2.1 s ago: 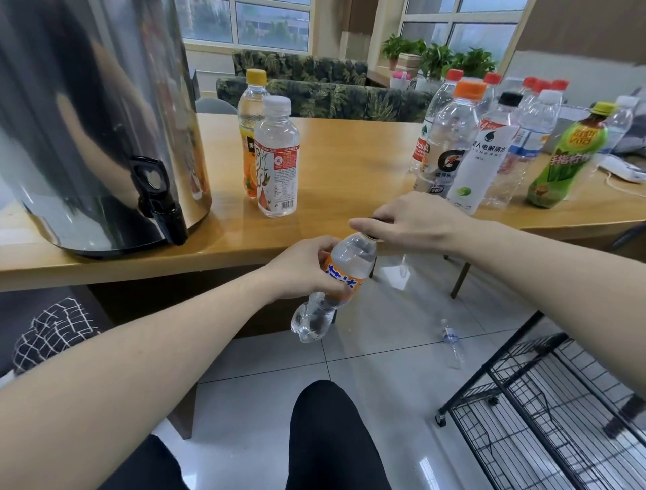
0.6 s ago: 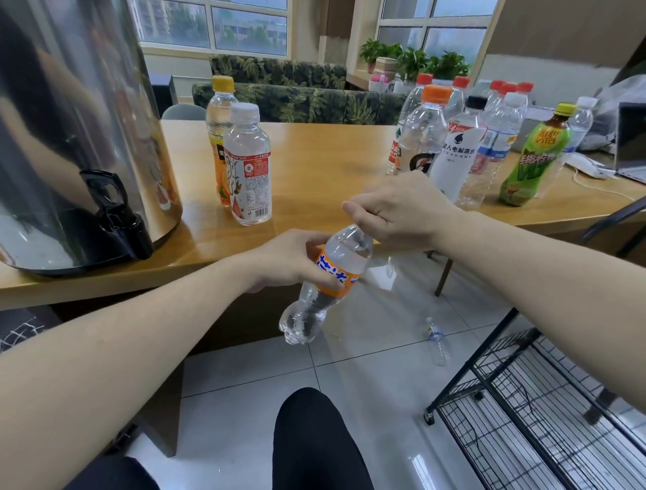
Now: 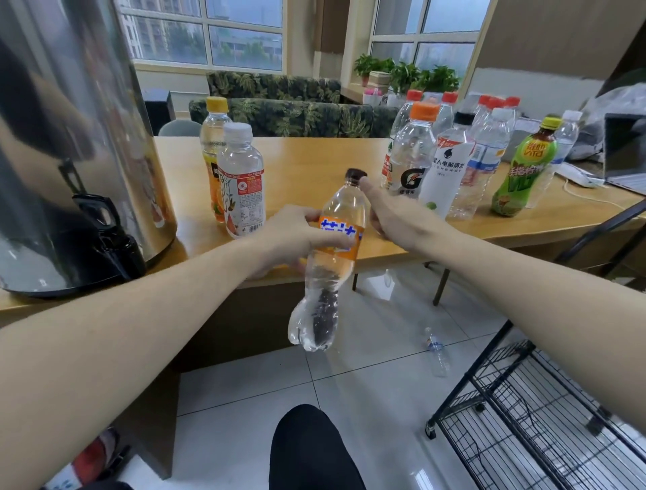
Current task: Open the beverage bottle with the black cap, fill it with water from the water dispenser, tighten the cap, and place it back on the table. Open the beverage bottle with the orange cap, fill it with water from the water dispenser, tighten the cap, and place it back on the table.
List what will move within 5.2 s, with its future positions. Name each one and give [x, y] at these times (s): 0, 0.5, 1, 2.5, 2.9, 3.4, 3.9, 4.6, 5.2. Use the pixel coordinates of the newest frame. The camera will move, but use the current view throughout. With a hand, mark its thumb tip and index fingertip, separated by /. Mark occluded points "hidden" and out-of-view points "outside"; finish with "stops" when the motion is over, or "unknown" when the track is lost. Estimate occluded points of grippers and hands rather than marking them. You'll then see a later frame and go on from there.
clear Fanta bottle with orange label: [331, 265] [334, 183] [325, 140] stops
black Fanta bottle cap: [355, 177] [336, 105] [331, 79] stops
clear Gatorade bottle: [411, 162] [411, 162] [411, 162] [374, 187] [299, 274] [263, 327] [229, 339] [157, 352] [136, 351]
orange bottle cap: [424, 112] [424, 112] [424, 112] [394, 113] [349, 209] [321, 290] [279, 300] [167, 244] [46, 184]
left hand: [353, 241]/[342, 228] [356, 150]/[333, 148] [345, 132]/[317, 115] [390, 200]/[368, 181] [320, 285]/[303, 244] [291, 348]/[274, 286] [253, 363]/[255, 307] [178, 365]/[164, 302] [159, 355]/[147, 303]
right hand: [362, 177]/[382, 231] [369, 197]/[388, 230] [368, 204]/[396, 227] [391, 227]/[395, 232] [377, 197]/[368, 233] [307, 246]/[340, 288] [287, 290]/[286, 274] [182, 224]/[196, 224] [55, 177]/[80, 188]

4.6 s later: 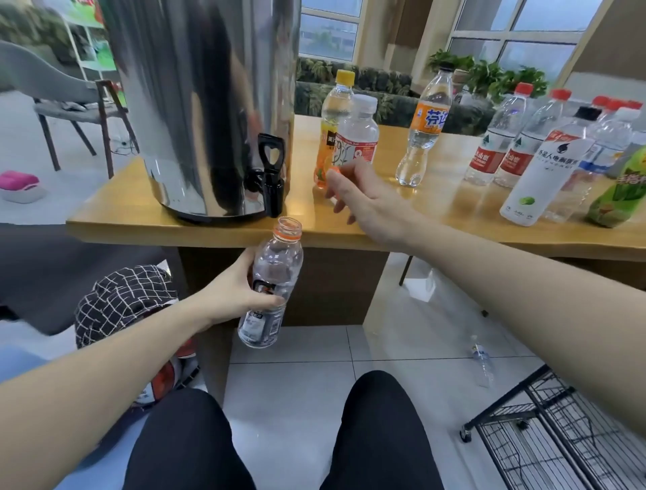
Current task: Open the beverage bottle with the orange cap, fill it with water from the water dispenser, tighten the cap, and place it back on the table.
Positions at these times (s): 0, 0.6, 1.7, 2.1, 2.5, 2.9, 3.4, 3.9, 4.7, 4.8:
clear Gatorade bottle: [272, 285] [258, 280] stops
orange bottle cap: [328, 185] [256, 120] [243, 176] [248, 184] [245, 198] stops
left hand: [283, 301]/[273, 247] [270, 289]/[262, 244] [271, 284]/[261, 242] stops
right hand: [328, 173]/[329, 178] [253, 117]/[261, 131] [232, 187]/[234, 154] [236, 197]/[238, 162] [233, 210]/[233, 177] [234, 211]/[233, 178] stops

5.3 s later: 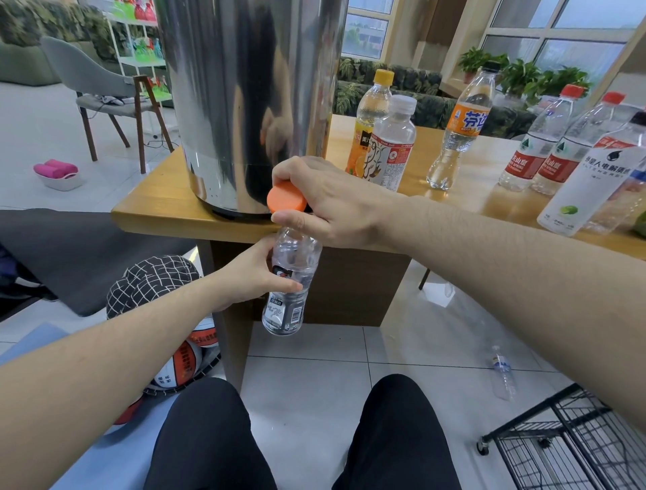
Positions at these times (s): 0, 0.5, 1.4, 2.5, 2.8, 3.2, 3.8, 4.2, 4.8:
orange bottle cap: [286, 199] [286, 199] [286, 200] [284, 200] [283, 197] [282, 196] [280, 195] [278, 191] [275, 184]
right hand: [273, 213]/[274, 182] [274, 213]/[274, 183] [274, 214]/[273, 183] [270, 215]/[272, 183] [270, 210]/[271, 178] [269, 210]/[271, 177] [267, 208]/[270, 174] [264, 209]/[267, 172] [262, 200]/[266, 166]

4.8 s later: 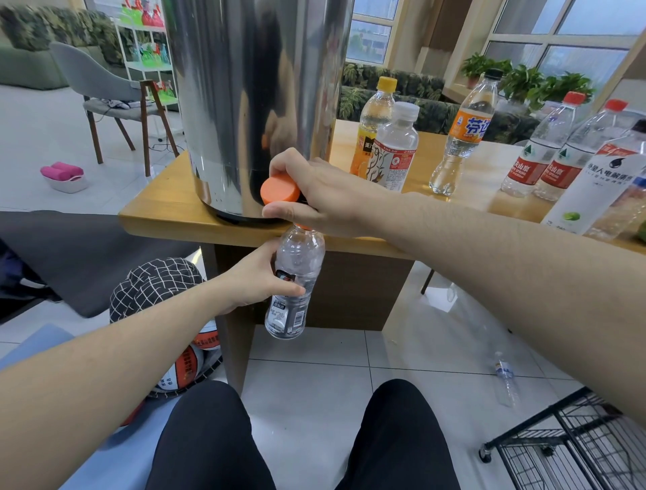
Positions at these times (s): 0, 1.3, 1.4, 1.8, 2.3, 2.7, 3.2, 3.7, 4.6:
clear Gatorade bottle: [296, 280] [296, 280] [296, 279] [296, 279] [296, 282] [305, 291] [337, 292] [388, 290] [454, 289]
orange bottle cap: [280, 190] [277, 175] [278, 173] [275, 140] [320, 137] [340, 176] [366, 226] [431, 232] [518, 235]
left hand: [307, 288]/[299, 242] [306, 288]/[296, 244] [307, 288]/[296, 243] [307, 289]/[297, 243] [305, 293]/[299, 249] [313, 305]/[304, 257] [343, 305]/[338, 253] [389, 305]/[388, 256] [446, 305]/[459, 259]
right hand: [266, 206]/[271, 172] [262, 184]/[271, 165] [264, 180]/[273, 164] [274, 126]/[277, 146] [318, 114]/[315, 137] [340, 194]/[345, 202] [357, 229]/[353, 217] [400, 237]/[419, 233] [485, 242]/[490, 232]

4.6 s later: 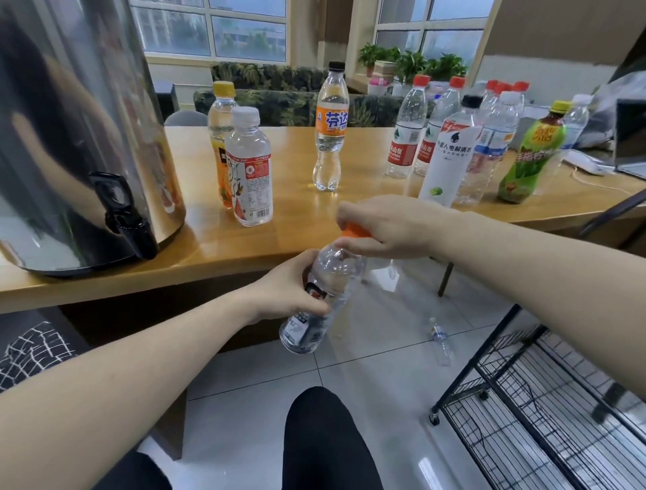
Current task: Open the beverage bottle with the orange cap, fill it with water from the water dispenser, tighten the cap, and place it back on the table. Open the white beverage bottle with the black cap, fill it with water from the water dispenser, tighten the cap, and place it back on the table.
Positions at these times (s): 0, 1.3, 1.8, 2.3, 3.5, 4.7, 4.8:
clear Gatorade bottle: [324, 294] [375, 209] [370, 159] [378, 146] [386, 139] stops
orange bottle cap: [355, 232] [402, 127] [384, 90] [391, 86] stops
white-label beverage bottle: [451, 158] [451, 158] [451, 158] [451, 158] [354, 221] [210, 318] [211, 311]
black cap of white bottle: [471, 102] [471, 102] [471, 102] [471, 102] [393, 142] [248, 283] [249, 284]
left hand: [328, 309]/[336, 258] [398, 208]/[382, 175] [395, 161]/[366, 131] [400, 146]/[372, 125] [381, 223]/[361, 188] [222, 344]/[210, 284] [217, 337]/[203, 278]
right hand: [335, 242]/[346, 229] [420, 130]/[417, 190] [435, 190]/[461, 186] [428, 182]/[468, 173] [405, 218]/[391, 221] [227, 267]/[258, 278] [227, 254]/[270, 295]

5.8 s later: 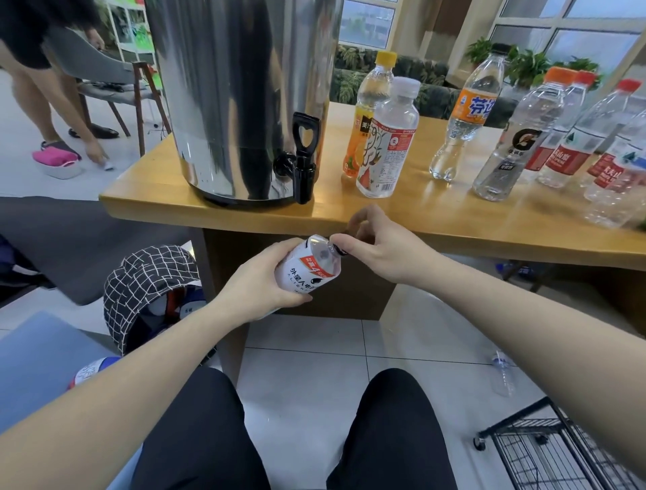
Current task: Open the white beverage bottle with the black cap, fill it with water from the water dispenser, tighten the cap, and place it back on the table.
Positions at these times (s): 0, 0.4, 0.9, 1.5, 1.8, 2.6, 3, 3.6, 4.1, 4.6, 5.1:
white-label beverage bottle: [299, 274] [297, 278] [278, 276] [285, 267] [288, 267] [291, 268] stops
black cap of white bottle: [340, 247] [334, 250] [351, 196] [326, 119] [318, 118] [296, 138] [297, 143] [291, 173] stops
black dispenser tap lever: [306, 131] [306, 131] [306, 131] [306, 131] [306, 134] [284, 147] [285, 153] hidden hidden hidden hidden
left hand: [312, 296]/[306, 240] [311, 300]/[304, 246] [294, 288]/[283, 242] [301, 277]/[286, 234] [304, 275]/[288, 229] [307, 275]/[291, 229] stops
right hand: [333, 233]/[347, 224] [327, 237]/[332, 233] [343, 176]/[346, 190] [324, 92]/[314, 124] [313, 94]/[304, 119] [277, 130]/[286, 130] [279, 140]/[287, 134] [274, 172]/[283, 159] [266, 182]/[279, 163] stops

